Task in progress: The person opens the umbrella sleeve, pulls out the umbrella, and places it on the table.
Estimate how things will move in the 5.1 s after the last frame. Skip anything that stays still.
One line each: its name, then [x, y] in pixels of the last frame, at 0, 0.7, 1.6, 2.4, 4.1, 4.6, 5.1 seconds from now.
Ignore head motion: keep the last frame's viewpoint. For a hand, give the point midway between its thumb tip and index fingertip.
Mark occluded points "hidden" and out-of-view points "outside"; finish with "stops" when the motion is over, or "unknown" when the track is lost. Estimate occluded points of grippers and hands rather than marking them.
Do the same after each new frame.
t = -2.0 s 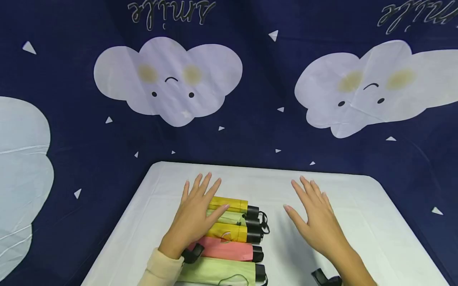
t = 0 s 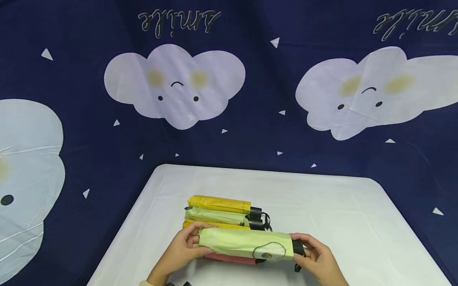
light green avocado-print sleeve: [245, 243] [257, 233] [245, 232] [215, 229] [206, 276] [211, 279] [211, 279]
black umbrella with yellow and red tip: [298, 248] [310, 239] [313, 240] [314, 243] hidden [300, 272] [300, 272]
left hand: [211, 238] [228, 228] [211, 228] [183, 233] [177, 272] [170, 262] [171, 234]
right hand: [292, 246] [298, 236] [314, 238] [349, 248] unknown

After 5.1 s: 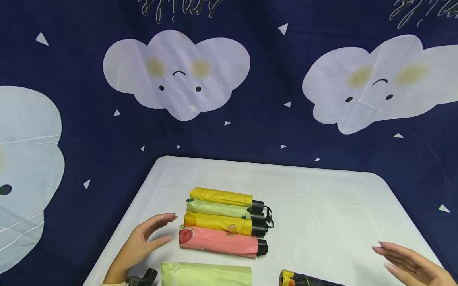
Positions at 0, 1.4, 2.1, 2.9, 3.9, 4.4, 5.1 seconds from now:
pink watermelon-print sleeve: [218, 241] [218, 242] [218, 244] [217, 244] [258, 225] [264, 227] [255, 226]
black umbrella with pink tip: [263, 246] [262, 246] [263, 248] [263, 246] [316, 232] [323, 235] [319, 233]
left hand: [173, 227] [190, 241] [191, 245] [190, 244] [220, 218] [226, 220] [219, 219]

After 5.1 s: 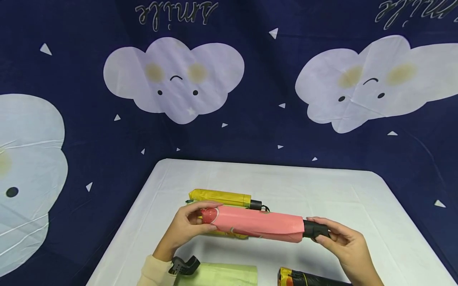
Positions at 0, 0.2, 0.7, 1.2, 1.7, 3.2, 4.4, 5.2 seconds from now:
pink watermelon-print sleeve: [252, 223] [245, 221] [231, 221] [217, 222] [207, 228] [214, 247] stops
black umbrella with pink tip: [316, 230] [313, 229] [309, 230] [307, 231] [314, 234] [325, 261] [305, 259] [305, 259]
left hand: [217, 217] [211, 216] [198, 217] [185, 220] [177, 227] [188, 244] [185, 210] [193, 219]
right hand: [317, 228] [320, 228] [331, 232] [345, 239] [367, 246] [368, 268] [308, 219] [261, 222]

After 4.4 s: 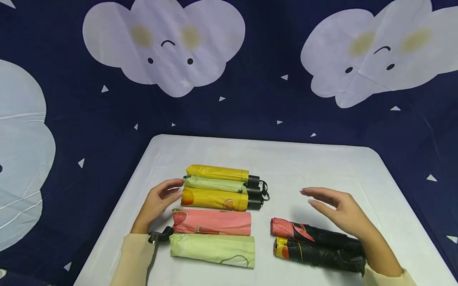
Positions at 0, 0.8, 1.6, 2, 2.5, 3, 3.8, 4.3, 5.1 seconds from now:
yellow orange-print sleeve: [215, 199] [215, 199] [213, 201] [213, 201] [215, 196] [225, 190] [237, 191] [231, 190] [225, 191]
black umbrella with pink tip: [255, 203] [255, 203] [255, 204] [255, 204] [261, 197] [274, 194] [291, 194] [293, 196] [298, 198]
left hand: [182, 188] [190, 197] [192, 199] [192, 199] [191, 193] [197, 186] [209, 186] [202, 186] [195, 186]
right hand: [307, 197] [258, 199] [254, 205] [253, 206] [260, 197] [269, 194] [285, 194] [299, 197] [314, 200]

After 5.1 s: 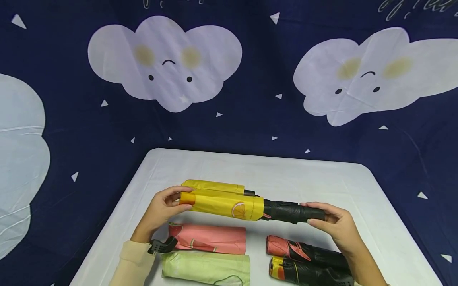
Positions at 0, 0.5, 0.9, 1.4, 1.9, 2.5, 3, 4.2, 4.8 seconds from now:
yellow orange-print sleeve: [222, 204] [212, 205] [205, 210] [203, 217] [211, 220] stops
black umbrella with pink tip: [293, 212] [300, 215] [312, 221] [318, 232] [313, 237] [314, 237] [312, 229] stops
left hand: [190, 199] [181, 201] [175, 205] [176, 212] [187, 217] [179, 207] [177, 192] [186, 199] [187, 199]
right hand: [309, 214] [330, 220] [347, 228] [352, 238] [344, 242] [343, 242] [306, 199] [251, 206] [251, 209]

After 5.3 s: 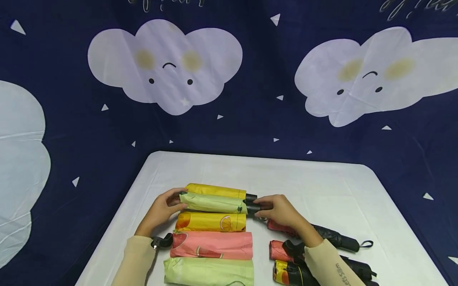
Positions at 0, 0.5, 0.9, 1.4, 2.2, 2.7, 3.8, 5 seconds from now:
light green leaf-print sleeve: [213, 203] [220, 194] [227, 192] [239, 195] [240, 196] [233, 195] [219, 194] [208, 203]
black umbrella with yellow tip: [253, 208] [264, 196] [274, 192] [290, 197] [295, 200] [295, 199] [296, 200] [315, 207]
left hand: [187, 198] [191, 190] [198, 189] [211, 194] [212, 195] [204, 194] [189, 193] [181, 201]
right hand: [255, 210] [267, 196] [276, 191] [287, 198] [296, 200] [302, 199] [322, 200] [352, 211]

